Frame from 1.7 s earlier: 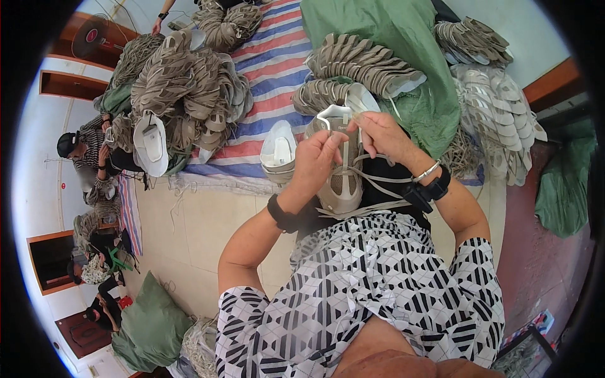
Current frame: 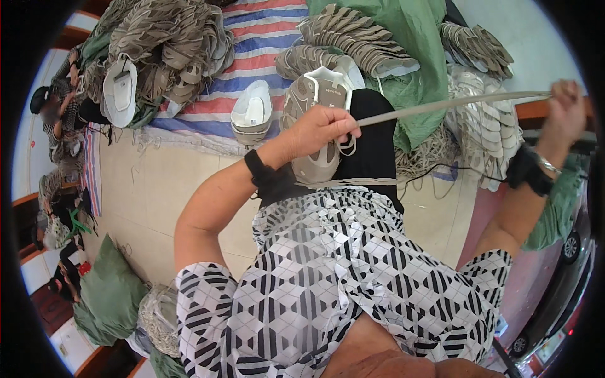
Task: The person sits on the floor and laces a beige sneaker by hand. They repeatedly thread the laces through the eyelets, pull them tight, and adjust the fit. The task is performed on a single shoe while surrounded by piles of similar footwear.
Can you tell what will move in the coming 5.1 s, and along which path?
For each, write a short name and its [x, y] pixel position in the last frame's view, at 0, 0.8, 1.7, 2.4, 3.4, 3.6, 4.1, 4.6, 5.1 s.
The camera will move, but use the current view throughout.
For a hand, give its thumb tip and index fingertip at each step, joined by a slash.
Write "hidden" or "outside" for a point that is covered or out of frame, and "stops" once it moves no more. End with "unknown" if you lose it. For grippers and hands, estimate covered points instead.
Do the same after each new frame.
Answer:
beige shoelace: [416, 109] [354, 103] [352, 132] [343, 98] [348, 102] [348, 103] [351, 75] [344, 128] [353, 103]
left hand: [353, 124]/[356, 135] [323, 159]/[320, 116] [324, 140]/[323, 135] [321, 150]/[322, 138] [332, 142]/[333, 134] [330, 136]/[330, 129] [316, 162]/[320, 155] [319, 143]/[325, 138] [325, 141]/[322, 133]
right hand: [568, 82]/[567, 80] [394, 61]/[380, 65] [355, 138]/[354, 149] [387, 34]/[382, 44] [357, 58]/[354, 73] [359, 54]/[357, 70] outside [341, 118]/[343, 120] [366, 67]/[361, 75]

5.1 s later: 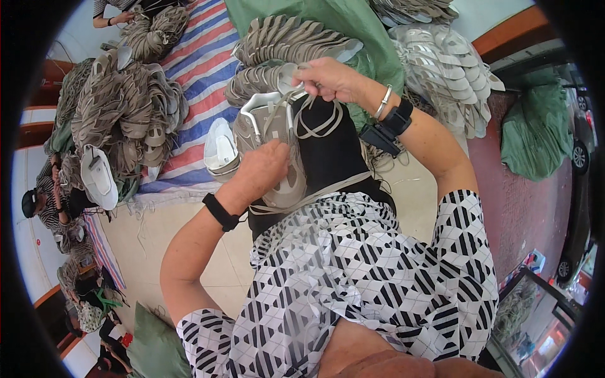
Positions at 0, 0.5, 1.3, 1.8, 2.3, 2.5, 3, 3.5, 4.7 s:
beige shoelace: [298, 115] [299, 123] [269, 95] [336, 128] [298, 159] [293, 169] [289, 157] stops
left hand: [286, 161]/[280, 154] [303, 162]/[292, 160] [284, 189]/[289, 182] [289, 146]/[289, 145] [111, 229]/[112, 232] [125, 282]/[123, 282] [254, 149]/[254, 149] [253, 162]/[258, 168] [265, 154]/[259, 157]
right hand: [295, 75]/[295, 84] [279, 100]/[286, 106] outside [458, 114]/[425, 83] [473, 158]/[475, 157] [478, 184]/[477, 182] [306, 142]/[304, 142] [302, 153]/[305, 148] [301, 149]/[305, 150]

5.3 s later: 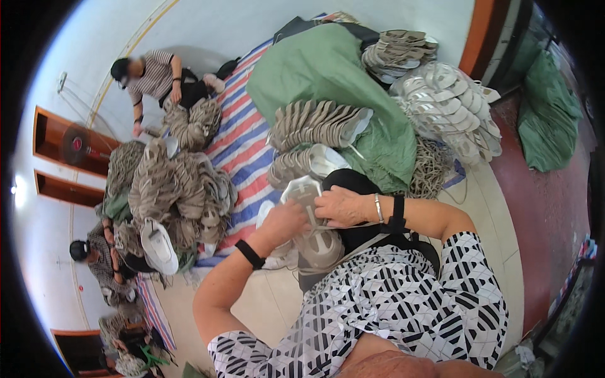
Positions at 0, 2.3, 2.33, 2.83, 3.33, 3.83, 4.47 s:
beige shoelace: [323, 229] [317, 224] [320, 221] [318, 223] [323, 219] [322, 223] [308, 222]
left hand: [305, 229]/[299, 223] [161, 278]/[156, 278] [171, 265]/[169, 265] [308, 231]/[301, 231] [302, 228]/[295, 226] [306, 233]/[300, 234] [234, 217]/[236, 216]
right hand: [331, 225]/[326, 216] [458, 110]/[453, 110] [446, 115]/[442, 116] [329, 208]/[336, 215] [359, 178]/[359, 182] [342, 229]/[342, 221] [325, 210]/[324, 210]

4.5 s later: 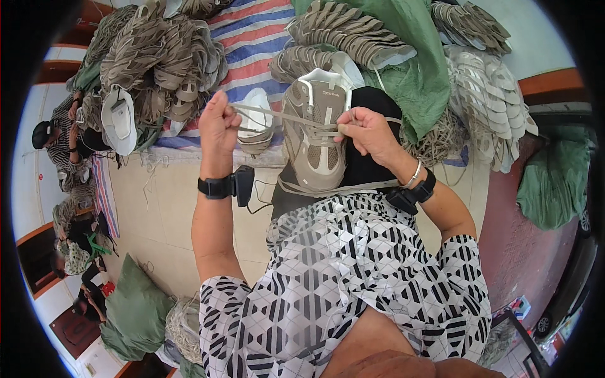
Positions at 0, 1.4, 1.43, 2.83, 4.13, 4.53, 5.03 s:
beige shoelace: [317, 129] [327, 136] [326, 137] [321, 136] [328, 124] stops
left hand: [223, 93]/[226, 93] [298, 128]/[298, 135] [298, 129]/[299, 137] [300, 130]/[304, 119] [162, 100]/[166, 94] [316, 131]/[311, 125] [308, 130]/[305, 130]
right hand: [343, 125]/[340, 124] [352, 127]/[354, 127] [351, 127]/[354, 126] [346, 128]/[347, 125] [519, 95]/[515, 90] [403, 91]/[394, 98] [394, 88]/[388, 93]

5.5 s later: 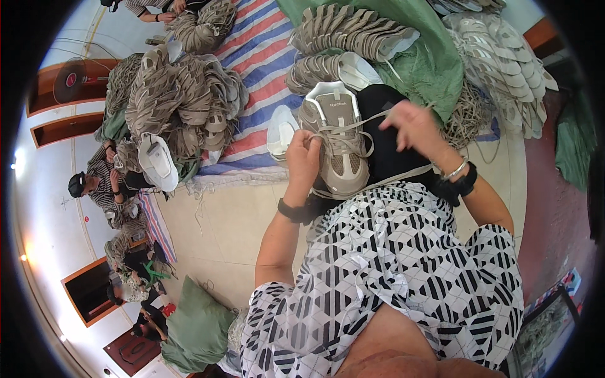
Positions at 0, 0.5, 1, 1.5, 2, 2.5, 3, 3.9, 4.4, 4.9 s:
left hand: [316, 137]/[311, 139] [299, 120]/[300, 117] [252, 126]/[247, 124] [214, 142]/[213, 139] [258, 152]/[265, 154] [309, 134]/[316, 132] [321, 135]/[322, 143] [323, 130]/[322, 117] [327, 130]/[321, 128] [318, 107]/[320, 117]
right hand: [393, 116]/[390, 123] [377, 171]/[380, 163] [366, 131]/[367, 127] [373, 108]/[371, 109] [431, 115]/[427, 109] [366, 126]/[370, 125] [367, 125]/[366, 124] [361, 128]/[359, 124] [353, 129]/[352, 124] [350, 124]/[351, 121]

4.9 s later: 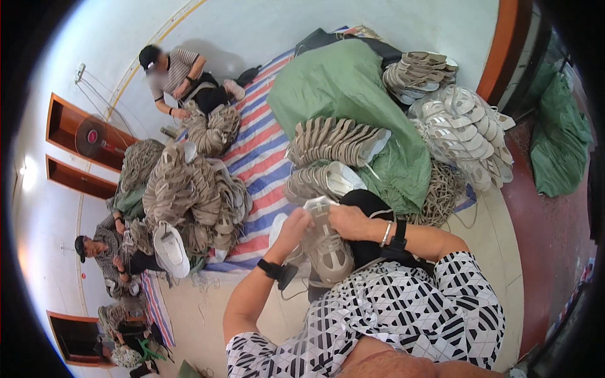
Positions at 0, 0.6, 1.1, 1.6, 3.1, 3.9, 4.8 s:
beige shoelace: [329, 241] [342, 233] stops
left hand: [310, 215]/[312, 223] [316, 228]/[314, 225] [323, 229]/[319, 228] [317, 227]/[317, 221] [314, 226]/[314, 223] [327, 228]/[328, 220] [334, 230]/[332, 226]
right hand: [337, 226]/[337, 224] [364, 205]/[359, 207] [368, 201]/[363, 203] [367, 212]/[363, 216] [367, 215]/[365, 217] [366, 212]/[361, 215] [326, 209]/[326, 210]

